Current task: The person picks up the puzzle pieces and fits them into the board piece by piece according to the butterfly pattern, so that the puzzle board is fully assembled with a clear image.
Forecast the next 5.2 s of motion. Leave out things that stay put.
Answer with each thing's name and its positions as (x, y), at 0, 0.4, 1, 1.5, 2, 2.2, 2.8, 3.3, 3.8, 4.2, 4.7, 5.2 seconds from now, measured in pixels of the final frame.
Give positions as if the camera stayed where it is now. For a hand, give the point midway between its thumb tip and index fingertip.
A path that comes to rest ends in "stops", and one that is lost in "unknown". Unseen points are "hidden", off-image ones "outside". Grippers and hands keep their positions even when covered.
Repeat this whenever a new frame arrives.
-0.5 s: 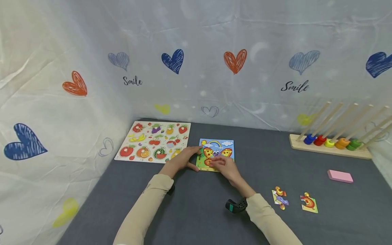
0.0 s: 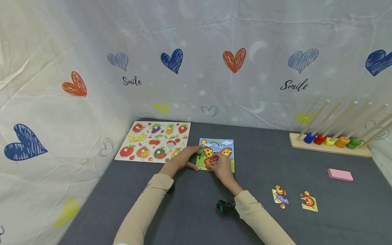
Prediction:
purple butterfly body puzzle piece: (280, 197) (280, 197) (280, 197) (280, 197) (280, 197) (280, 197) (280, 197) (280, 196) (279, 192) (280, 188) (279, 185) (261, 177)
right hand: (207, 163) (212, 164) (260, 180) (281, 191) (278, 196) (276, 198) (279, 197) (281, 194) (280, 193) (281, 190) (282, 183) (265, 175)

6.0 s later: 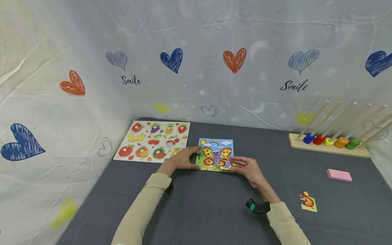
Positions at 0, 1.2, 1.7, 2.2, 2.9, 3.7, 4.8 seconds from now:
purple butterfly body puzzle piece: (225, 164) (216, 163) stops
orange wing corner puzzle piece: (309, 202) (309, 202) (309, 202) (309, 202) (309, 202) (309, 202) (308, 194)
right hand: (230, 163) (215, 162) (215, 162) (233, 161) (287, 181) (313, 203) (308, 195)

